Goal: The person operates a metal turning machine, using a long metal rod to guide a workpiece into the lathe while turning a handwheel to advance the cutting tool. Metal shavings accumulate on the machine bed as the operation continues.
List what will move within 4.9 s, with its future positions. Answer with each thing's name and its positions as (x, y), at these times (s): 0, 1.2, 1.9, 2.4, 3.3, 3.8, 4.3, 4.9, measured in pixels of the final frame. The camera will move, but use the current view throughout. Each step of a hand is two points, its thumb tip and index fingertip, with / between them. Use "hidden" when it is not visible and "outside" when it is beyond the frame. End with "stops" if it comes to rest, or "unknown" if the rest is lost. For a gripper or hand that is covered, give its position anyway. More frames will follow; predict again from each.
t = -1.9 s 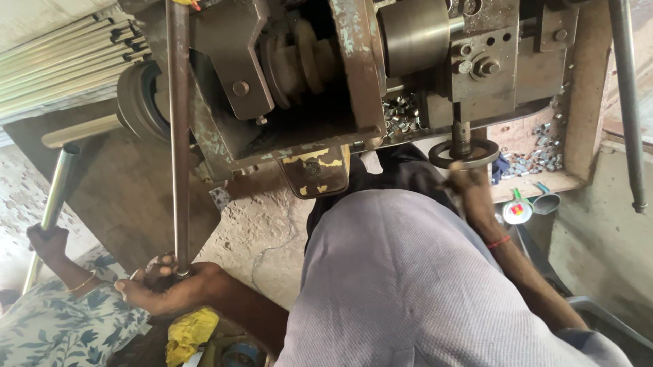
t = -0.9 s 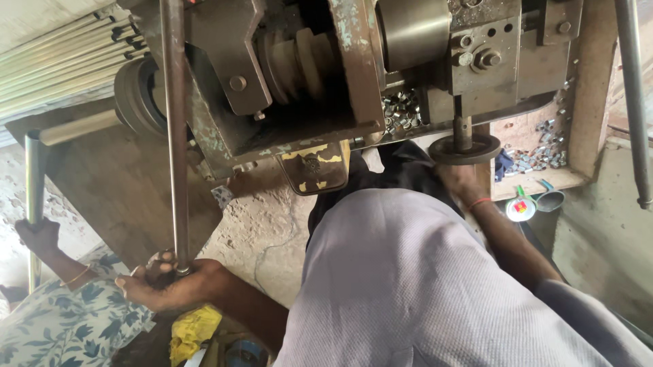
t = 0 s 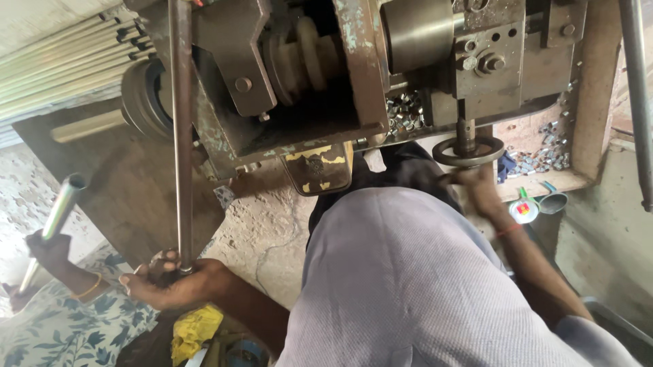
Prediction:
left hand: (135, 289)/(123, 271) (177, 257)/(141, 276) (136, 291)/(129, 273) (136, 291)/(126, 273) (144, 281)/(127, 276) (165, 258)/(130, 285) (164, 260)/(128, 284) (152, 273)/(131, 278)
right hand: (458, 172)/(458, 156) (467, 155)/(466, 143) (456, 166)/(448, 170) (526, 139)/(493, 168) (470, 175)/(460, 176) (440, 165)/(444, 154) (445, 167)/(445, 168) (525, 142)/(496, 172)

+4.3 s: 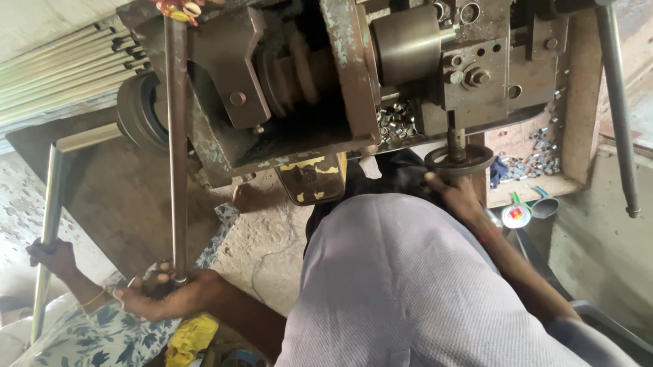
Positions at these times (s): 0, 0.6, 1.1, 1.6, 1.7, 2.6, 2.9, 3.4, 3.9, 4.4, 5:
left hand: (161, 270)/(125, 294) (150, 283)/(128, 288) (155, 276)/(124, 289) (152, 281)/(133, 287) (161, 277)/(139, 289) (141, 285)/(122, 283) (150, 279)/(121, 288) (163, 269)/(128, 290) (171, 264)/(131, 293) (137, 289)/(121, 281) (147, 278)/(123, 284)
right hand: (439, 172)/(439, 172) (515, 147)/(488, 176) (431, 169)/(429, 166) (442, 161)/(439, 160) (452, 162)/(447, 156) (507, 148)/(471, 150) (514, 144)/(479, 167) (441, 163)/(441, 164) (442, 165)/(439, 155) (467, 169)/(466, 161) (515, 144)/(474, 152)

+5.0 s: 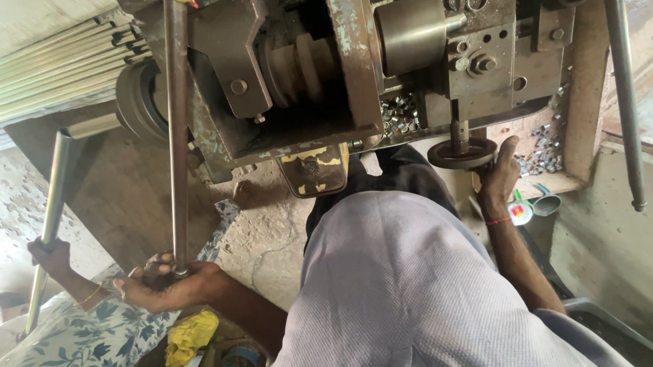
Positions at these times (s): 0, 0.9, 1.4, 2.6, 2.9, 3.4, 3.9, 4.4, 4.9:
left hand: (147, 272)/(123, 278) (168, 260)/(122, 284) (167, 265)/(132, 285) (162, 267)/(120, 283) (152, 266)/(118, 279) (169, 261)/(126, 287) (150, 267)/(117, 278) (160, 265)/(118, 286) (148, 277)/(114, 283)
right hand: (520, 139)/(477, 148) (477, 162)/(470, 161) (452, 161)/(450, 153) (516, 139)/(478, 157) (451, 162)/(443, 169) (442, 179)/(443, 186) (442, 176)/(442, 166) (477, 156)/(460, 160) (517, 143)/(474, 158)

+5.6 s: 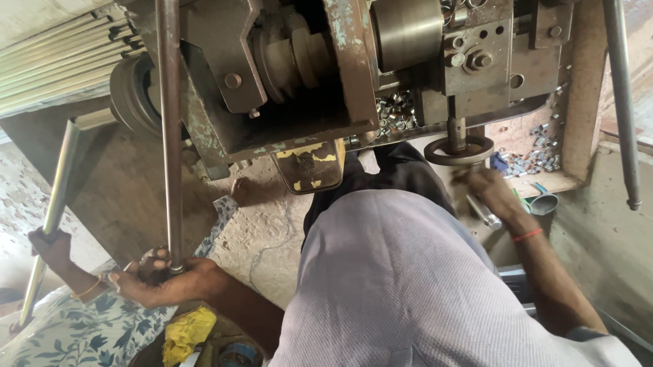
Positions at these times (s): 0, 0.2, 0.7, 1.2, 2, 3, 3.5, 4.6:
left hand: (160, 257)/(117, 278) (160, 263)/(126, 283) (150, 257)/(112, 275) (133, 279)/(119, 272) (150, 263)/(117, 277) (150, 263)/(115, 279) (146, 270)/(112, 281) (156, 258)/(118, 279)
right hand: (467, 173)/(456, 176) (432, 160)/(433, 159) (467, 165)/(458, 158) (503, 142)/(470, 144) (438, 159)/(434, 167) (462, 168)/(452, 167) (504, 144)/(468, 148) (471, 156)/(465, 158)

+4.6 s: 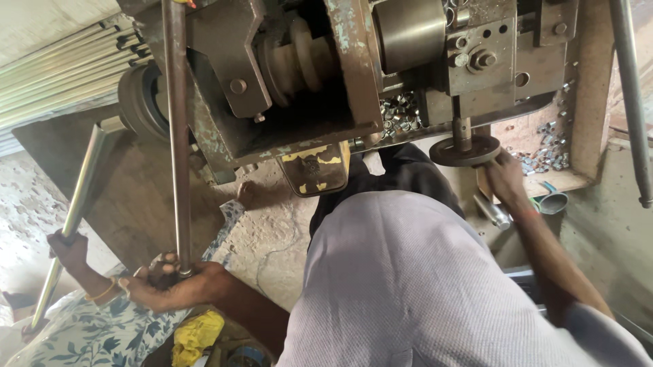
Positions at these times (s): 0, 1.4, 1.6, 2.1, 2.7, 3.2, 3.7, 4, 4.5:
long steel lever: (180, 137) (180, 139) (180, 138) (178, 137) (184, 141) (191, 140) (216, 136) (208, 146) (204, 146)
round metal handwheel: (464, 150) (465, 153) (465, 152) (464, 151) (461, 150) (467, 148) (481, 136) (475, 126) (472, 124)
left hand: (165, 258)/(129, 279) (167, 262)/(126, 280) (158, 269)/(125, 277) (136, 278)/(132, 272) (179, 265)/(140, 290) (182, 259)/(146, 282) (167, 263)/(183, 255) (165, 264)/(180, 256) (165, 259)/(180, 251)
right hand: (479, 155)/(473, 156) (518, 139)/(479, 146) (524, 134)/(481, 149) (432, 164)/(435, 161) (462, 158)/(456, 150) (442, 157)/(440, 152) (450, 142)/(448, 143) (447, 133)/(443, 138) (440, 131)/(441, 136)

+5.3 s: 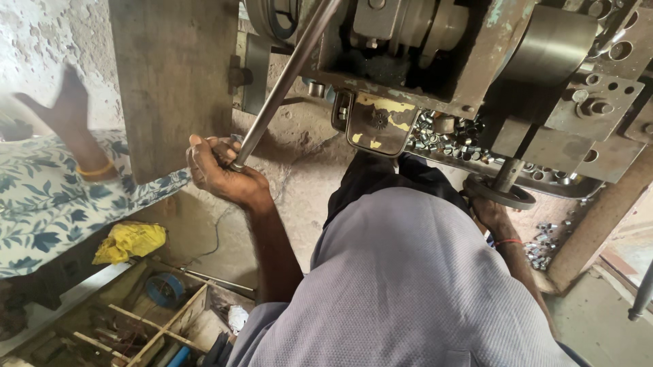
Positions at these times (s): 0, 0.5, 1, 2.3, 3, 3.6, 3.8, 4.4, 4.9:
long steel lever: (291, 71) (285, 72) (286, 74) (284, 72) (284, 50) (250, 37) (242, 39) stops
round metal handwheel: (499, 192) (498, 191) (499, 189) (492, 192) (485, 200) (481, 206) (483, 205) (486, 204) (489, 203)
left hand: (193, 142)/(213, 149) (191, 144)/(213, 151) (193, 144)/(214, 152) (233, 161)/(197, 158) (219, 161)/(147, 167) (133, 150)/(103, 135) (111, 140)/(125, 134) (132, 151)/(107, 134) (113, 146)/(122, 133)
right hand: (468, 186)/(463, 191) (466, 184)/(462, 186) (469, 184)/(464, 184) (466, 191)/(462, 188) (463, 199)/(462, 193) (469, 203)/(476, 193) (447, 202)/(445, 202) (460, 210)/(453, 215) (546, 219)/(499, 234)

